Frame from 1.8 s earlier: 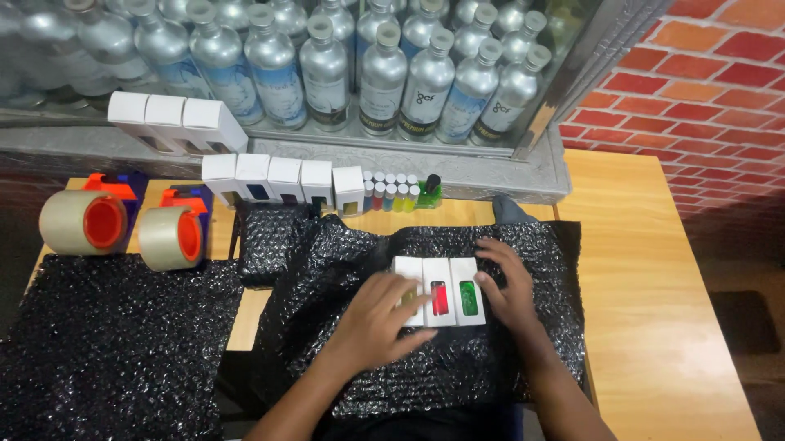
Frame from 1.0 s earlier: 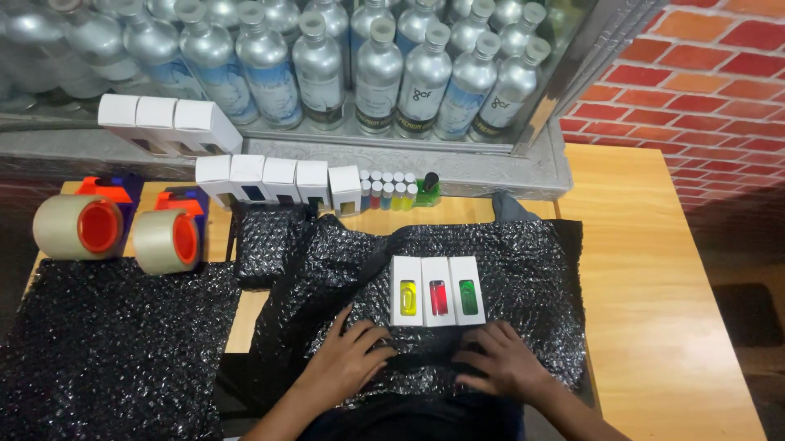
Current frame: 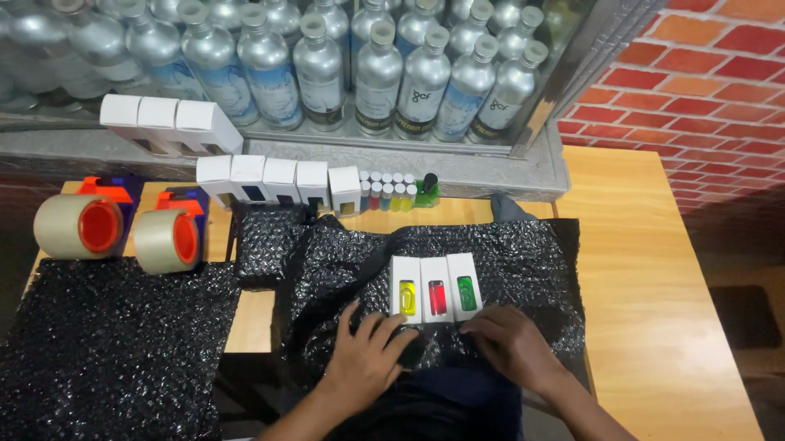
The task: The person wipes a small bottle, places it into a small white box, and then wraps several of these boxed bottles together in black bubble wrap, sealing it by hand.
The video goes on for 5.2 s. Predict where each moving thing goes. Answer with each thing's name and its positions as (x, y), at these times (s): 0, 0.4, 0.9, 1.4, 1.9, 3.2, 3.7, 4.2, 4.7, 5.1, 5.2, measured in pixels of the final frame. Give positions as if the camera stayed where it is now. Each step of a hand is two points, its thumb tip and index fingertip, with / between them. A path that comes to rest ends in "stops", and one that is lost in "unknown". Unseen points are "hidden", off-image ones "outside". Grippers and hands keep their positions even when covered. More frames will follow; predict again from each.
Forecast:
black bubble wrap sheet: (427, 331) (430, 326) (428, 309) (430, 287) (430, 283) (436, 283) (435, 280) (438, 281) (437, 280) (433, 300) (431, 305)
white box with green bottle: (465, 288) (465, 288) (465, 288) (465, 288) (465, 288) (465, 288) (465, 288) (465, 288) (465, 288) (465, 288) (455, 267)
left hand: (398, 366)/(413, 331) (384, 319)/(391, 319) (338, 320)/(348, 297) (332, 293)/(331, 282) (416, 331)/(421, 309) (455, 342)/(447, 286) (453, 335)/(448, 286) (449, 327)/(447, 284) (448, 327)/(448, 283) (444, 343)/(459, 317) (449, 346)/(462, 325)
right hand: (473, 334)/(461, 332) (485, 354)/(461, 324) (522, 288)/(512, 282) (503, 270)/(508, 264) (500, 277)/(507, 275) (462, 249)/(457, 246) (454, 257)/(456, 236) (453, 270)/(457, 249) (455, 266)/(463, 239) (439, 275)/(463, 233) (427, 284)/(455, 230)

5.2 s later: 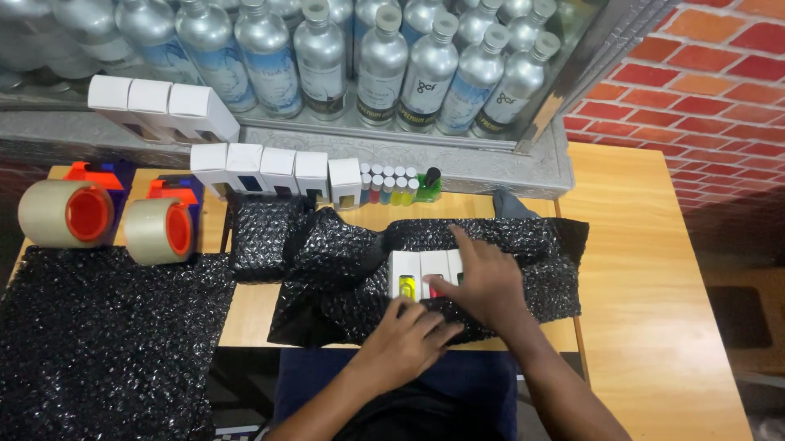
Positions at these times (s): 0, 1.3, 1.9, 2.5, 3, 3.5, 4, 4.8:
black bubble wrap sheet: (429, 304) (375, 288) (367, 285) (377, 282) (382, 280) (424, 297) (426, 297) (433, 298)
white box with yellow bottle: (406, 278) (401, 288) (403, 302) (418, 317) (423, 308) hidden hidden hidden
white box with red bottle: (434, 274) (429, 277) (410, 275) (411, 290) (436, 282) stops
white box with green bottle: (456, 267) (449, 264) (432, 250) (420, 257) (430, 255) stops
left hand: (447, 345)/(460, 324) (397, 338)/(394, 326) (396, 362)/(390, 353) (397, 366)/(393, 354) (409, 328)/(388, 323) (402, 300)/(397, 279) (459, 338)/(448, 279) (454, 329)/(445, 280)
right hand: (426, 281)/(455, 227) (410, 304)/(453, 232) (415, 330)/(405, 248) (441, 337)/(395, 273) (471, 329)/(466, 308) (468, 302)/(475, 293) (465, 300)/(473, 291) (458, 239)/(450, 237)

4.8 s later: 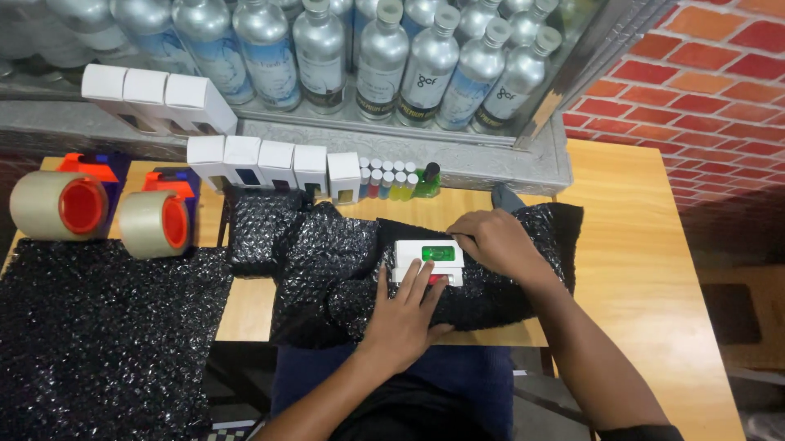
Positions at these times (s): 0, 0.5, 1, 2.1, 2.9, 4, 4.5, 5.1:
black bubble wrap sheet: (432, 294) (436, 295) (435, 295) (381, 279) (427, 298) (393, 270) (383, 259) (377, 269)
left hand: (453, 326)/(444, 276) (464, 321)/(443, 265) (464, 311)/(437, 251) (412, 350)/(402, 329) (408, 303)/(398, 296) (402, 296)/(397, 292) (427, 324)/(429, 307) (406, 336)/(382, 335)
right hand: (457, 236)/(449, 234) (448, 263)/(447, 240) (442, 279)/(436, 249) (434, 317)/(428, 250) (553, 250)/(579, 269) (406, 227)/(403, 249) (394, 258)/(381, 258) (390, 285)/(383, 267)

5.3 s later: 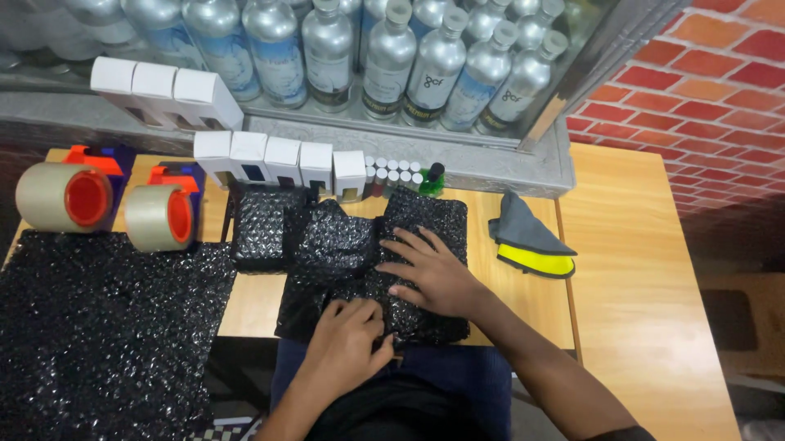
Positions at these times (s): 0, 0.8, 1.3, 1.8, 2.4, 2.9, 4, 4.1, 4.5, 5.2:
black bubble wrap sheet: (378, 269) (375, 273) (407, 268) (419, 278) (402, 271) (387, 272) (372, 268) stops
left hand: (391, 334)/(381, 333) (307, 297)/(276, 282) (403, 299)/(406, 271) (424, 260)/(418, 228) (315, 292)/(284, 259) (333, 358)/(354, 331) (295, 305)/(271, 260) (290, 302)/(269, 261) (331, 299)/(312, 274) (342, 347)/(345, 339)
right hand: (390, 291)/(377, 269) (387, 289)/(385, 275) (385, 295)/(392, 270) (402, 283)/(395, 250) (410, 364)/(403, 311) (412, 337)/(385, 299) (390, 294)/(388, 293) (390, 302)/(391, 293) (398, 301)/(405, 295) (439, 255)/(440, 255)

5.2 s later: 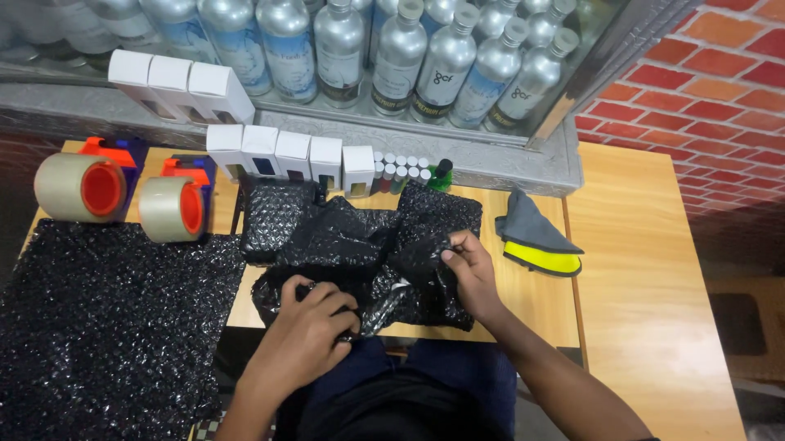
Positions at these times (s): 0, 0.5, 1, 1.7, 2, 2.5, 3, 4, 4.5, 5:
black bubble wrap sheet: (383, 263) (382, 264) (386, 264) (381, 262) (402, 257) (422, 250) (428, 255) (440, 263) stops
left hand: (348, 341)/(351, 333) (355, 296)/(357, 292) (330, 269)/(330, 257) (265, 280)/(266, 276) (344, 285)/(352, 274) (508, 302)/(514, 292) (510, 339)/(504, 327) (402, 253)/(386, 212) (420, 263)/(417, 237) (443, 342)/(465, 272)
right hand: (445, 252)/(446, 252) (447, 275)/(434, 272) (403, 307)/(388, 292) (391, 316)/(382, 292) (388, 318)/(382, 288) (441, 265)/(431, 253) (453, 254)/(450, 255) (479, 236)/(481, 246) (482, 243)/(485, 251) (482, 262)/(487, 274)

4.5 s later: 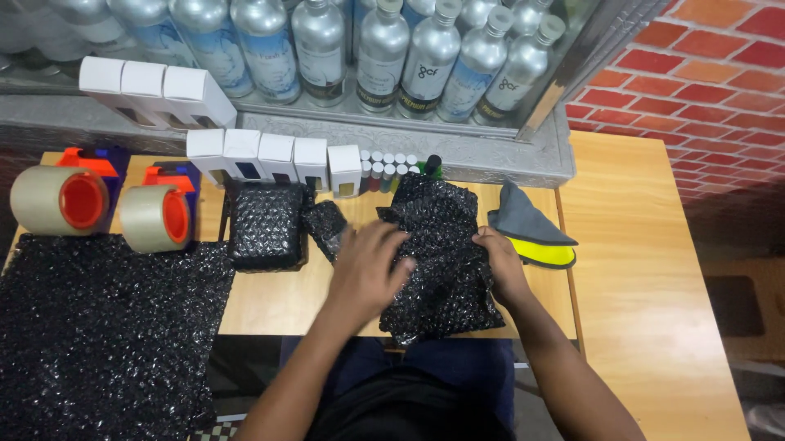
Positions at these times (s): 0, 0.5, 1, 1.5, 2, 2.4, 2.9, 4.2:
left hand: (412, 262)/(409, 236) (438, 341)/(458, 269) (472, 315)/(475, 273) (449, 322)/(464, 261) (427, 273)/(386, 226) (430, 253)/(382, 224) (457, 364)/(474, 286) (456, 338)/(462, 315)
right hand: (475, 238)/(479, 246) (476, 258)/(482, 269) (476, 261)/(477, 268) (450, 304)/(477, 263) (447, 287)/(471, 252) (445, 283)/(469, 250) (473, 273)/(470, 279) (482, 273)/(509, 235)

